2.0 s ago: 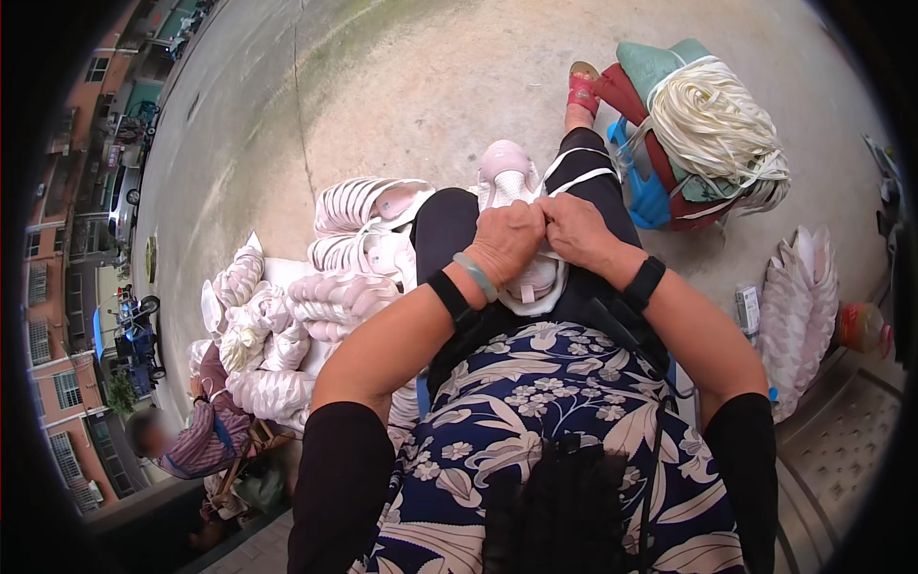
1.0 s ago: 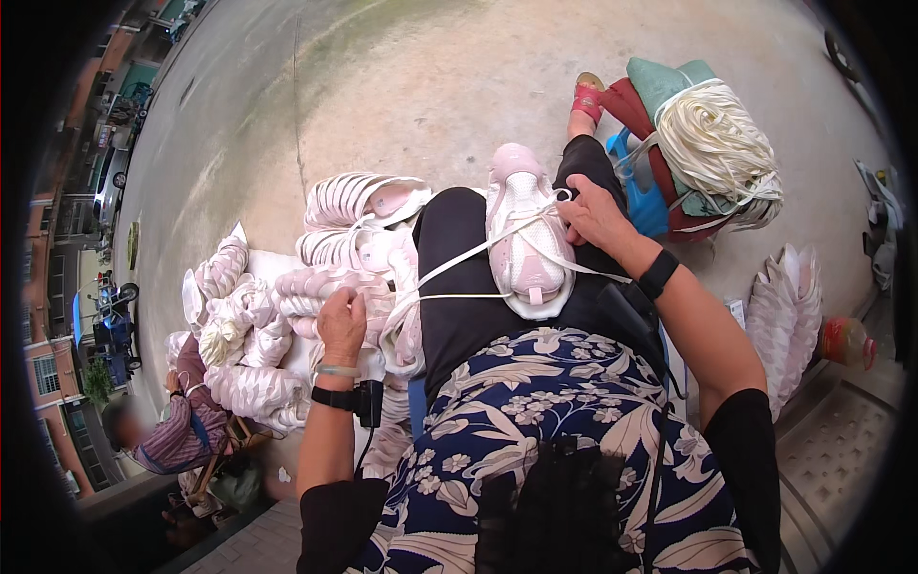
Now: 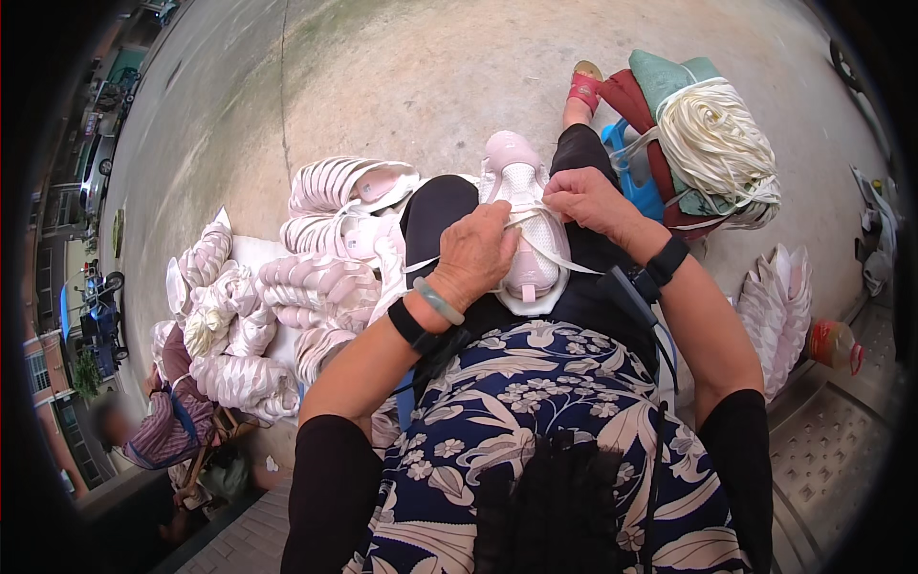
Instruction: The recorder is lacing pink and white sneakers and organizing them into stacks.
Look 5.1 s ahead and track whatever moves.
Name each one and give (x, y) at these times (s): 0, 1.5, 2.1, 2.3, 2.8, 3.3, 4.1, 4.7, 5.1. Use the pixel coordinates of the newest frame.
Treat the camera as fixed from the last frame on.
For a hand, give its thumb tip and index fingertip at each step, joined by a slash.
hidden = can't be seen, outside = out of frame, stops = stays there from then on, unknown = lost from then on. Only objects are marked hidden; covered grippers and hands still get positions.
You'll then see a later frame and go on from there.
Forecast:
left hand: (515, 232)/(507, 214) (421, 272)/(420, 278) (398, 300)/(400, 298) (366, 286)/(365, 284) (264, 313)/(263, 312) (192, 331)/(197, 337) (496, 242)/(492, 258) (493, 234)/(490, 251) (479, 214)/(471, 220)
right hand: (546, 199)/(548, 208) (543, 203)/(553, 203) (563, 278)/(573, 251) (589, 252)/(596, 240) (763, 264)/(764, 257) (821, 280)/(819, 269) (566, 250)/(570, 261) (564, 234)/(572, 250) (568, 201)/(572, 196)

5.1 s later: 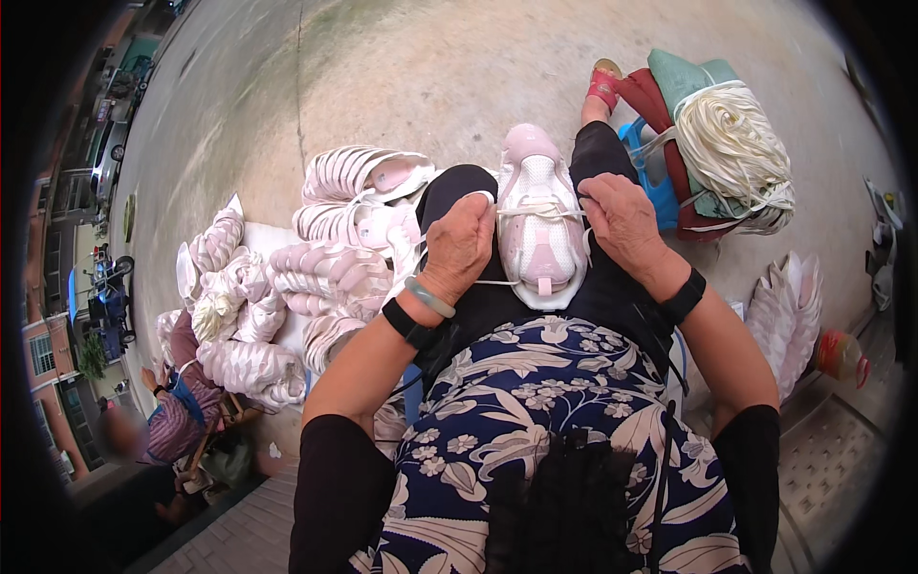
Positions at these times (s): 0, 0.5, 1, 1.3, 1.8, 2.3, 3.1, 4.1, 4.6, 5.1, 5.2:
left hand: (493, 205)/(485, 212) (545, 284)/(535, 283) (546, 326)/(533, 321) (507, 303)/(492, 300) (348, 223)/(340, 231) (440, 237)/(435, 253) (552, 232)/(550, 250) (501, 223)/(503, 231) (499, 230)/(500, 241) (501, 216)/(505, 213) (501, 215)/(506, 210)
right hand: (583, 196)/(587, 191) (565, 203)/(565, 197) (523, 190)/(524, 188) (603, 99)/(606, 96) (820, 152)/(819, 146) (777, 233)/(773, 226) (566, 190)/(562, 199) (573, 203)/(572, 207) stops

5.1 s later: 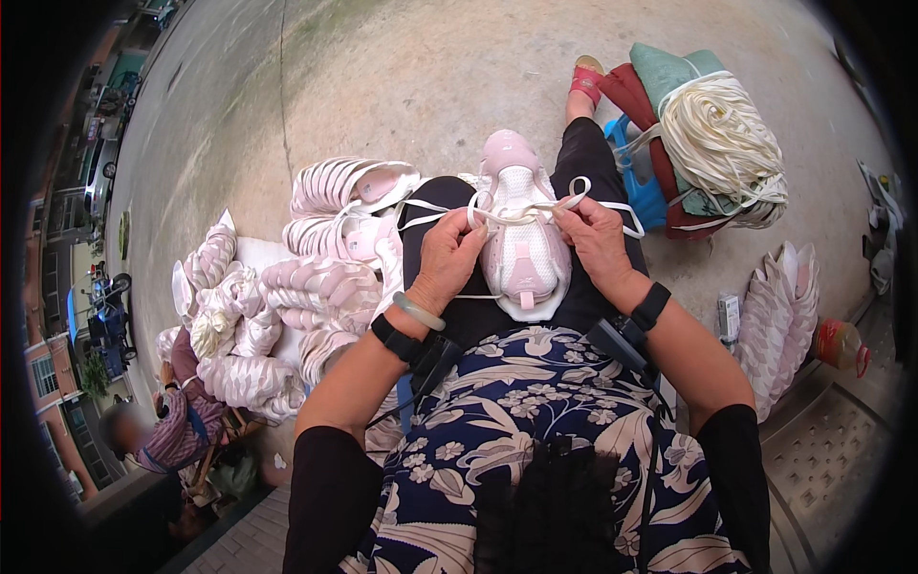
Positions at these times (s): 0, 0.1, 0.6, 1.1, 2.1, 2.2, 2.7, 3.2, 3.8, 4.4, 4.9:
left hand: (482, 229)/(486, 225) (482, 227)/(487, 221) (481, 230)/(485, 223) (482, 232)/(483, 225) (489, 226)/(487, 225) (490, 225)/(488, 224) (502, 228)/(490, 221) (504, 252)/(493, 219) (492, 239)/(498, 227) (494, 239)/(496, 223) (489, 233)/(475, 227)
right hand: (558, 212)/(553, 216) (557, 214)/(555, 216) (559, 215)/(565, 219) (559, 215)/(565, 222) (547, 265)/(568, 243) (549, 267)/(568, 243) (552, 261)/(567, 235) (510, 234)/(514, 233) (501, 234)/(508, 229) (576, 249)/(582, 249) (693, 302)/(698, 297)

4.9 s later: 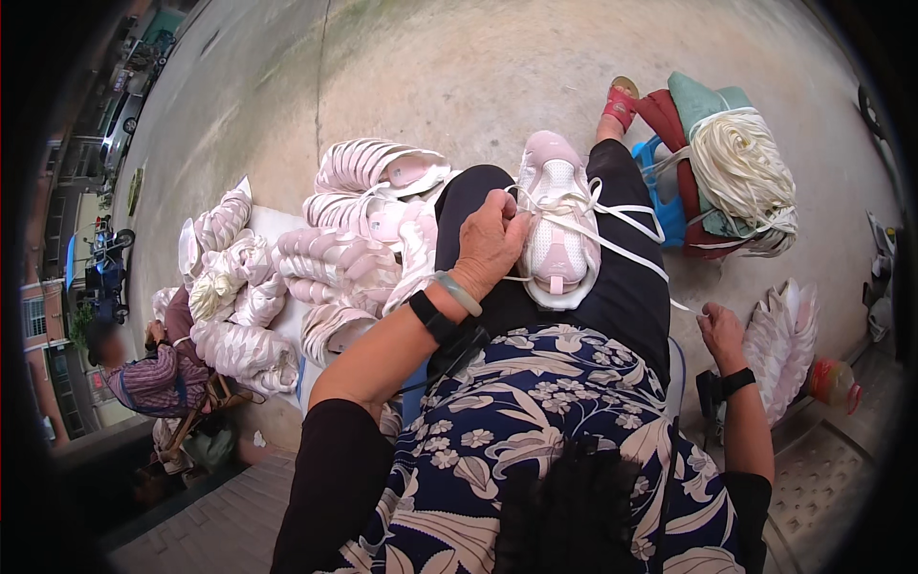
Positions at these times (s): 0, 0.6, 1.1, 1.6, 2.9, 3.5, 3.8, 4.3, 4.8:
white shoelace: (562, 214) (559, 212) (562, 210) (559, 212) (575, 208) (581, 207) (591, 202) (542, 221) (554, 216)
left hand: (527, 220)/(515, 213) (503, 209)/(513, 207) (538, 221)/(530, 212) (535, 221)/(534, 224) (567, 221)/(568, 214) (575, 229)/(571, 218) (581, 225)/(581, 217) (318, 277)/(315, 275) (498, 226)/(496, 219)
right hand: (702, 319)/(707, 316) (611, 251)/(608, 232) (591, 250)/(592, 239) (586, 241)/(590, 240) (574, 246)/(585, 211) (587, 237)/(587, 224) (590, 235)/(589, 210) (574, 248)/(601, 193) (578, 228)/(586, 209)

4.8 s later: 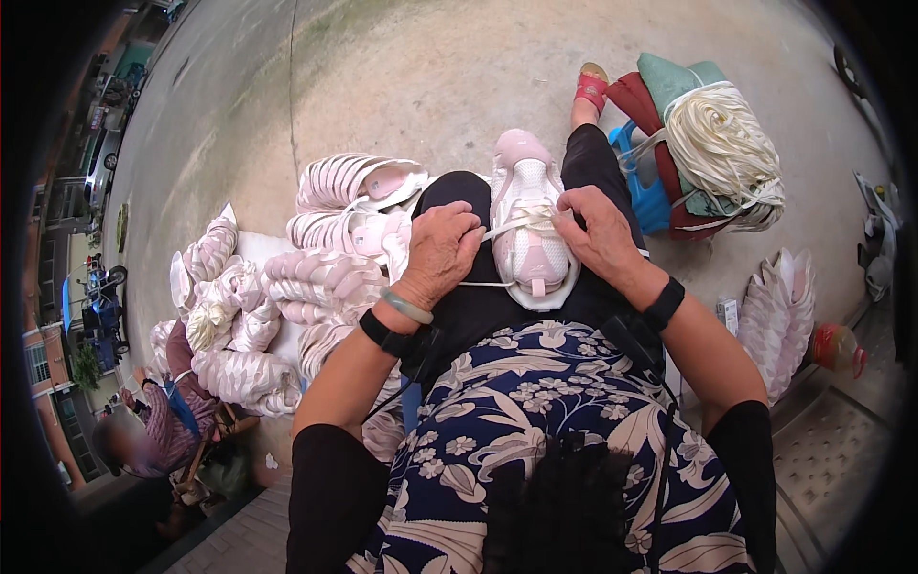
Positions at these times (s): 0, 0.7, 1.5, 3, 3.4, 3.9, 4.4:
pink and white sneaker upper: (531, 220) (532, 220) (533, 221) (530, 215) (537, 216) (549, 216) (560, 221)
white shoelace: (529, 217) (533, 217) (533, 222) (535, 212) (547, 237) (553, 211) (556, 219)
left hand: (474, 233)/(471, 226) (512, 231)/(496, 227) (447, 281)/(440, 285) (576, 362)/(558, 351) (513, 358)/(505, 353) (363, 264)/(354, 270) (236, 247)/(234, 258)
right hand: (556, 226)/(562, 206) (553, 198)/(556, 209) (562, 207)/(564, 203) (556, 226)/(554, 215) (519, 227)/(526, 222) (702, 211)/(697, 198) (814, 266)/(817, 260)

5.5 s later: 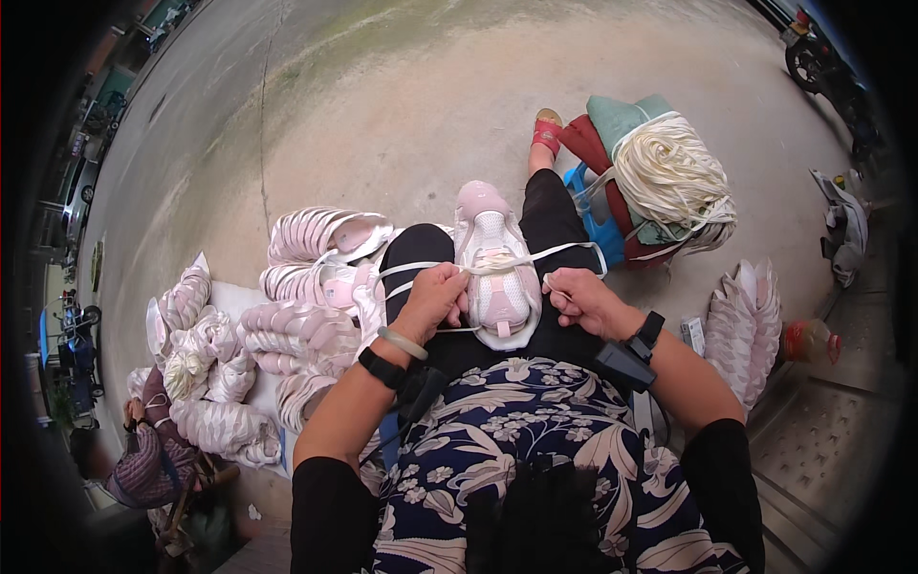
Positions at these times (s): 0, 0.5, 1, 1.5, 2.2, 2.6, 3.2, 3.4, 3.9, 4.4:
left hand: (466, 273)/(467, 287) (459, 278)/(458, 292) (456, 279)/(457, 285) (459, 281)/(460, 290) (463, 279)/(465, 286) (467, 274)/(464, 283) (476, 262)/(472, 268) (475, 261)/(471, 266) (484, 275)/(460, 258) (472, 289)/(459, 274)
right hand: (549, 277)/(545, 290) (545, 268)/(538, 274) (531, 263)/(530, 265) (529, 268)/(530, 270) (520, 278)/(534, 279) (515, 306)/(537, 280) (518, 293)/(538, 271) (517, 289)/(537, 268) (516, 290)/(535, 276) (478, 279)/(480, 276)

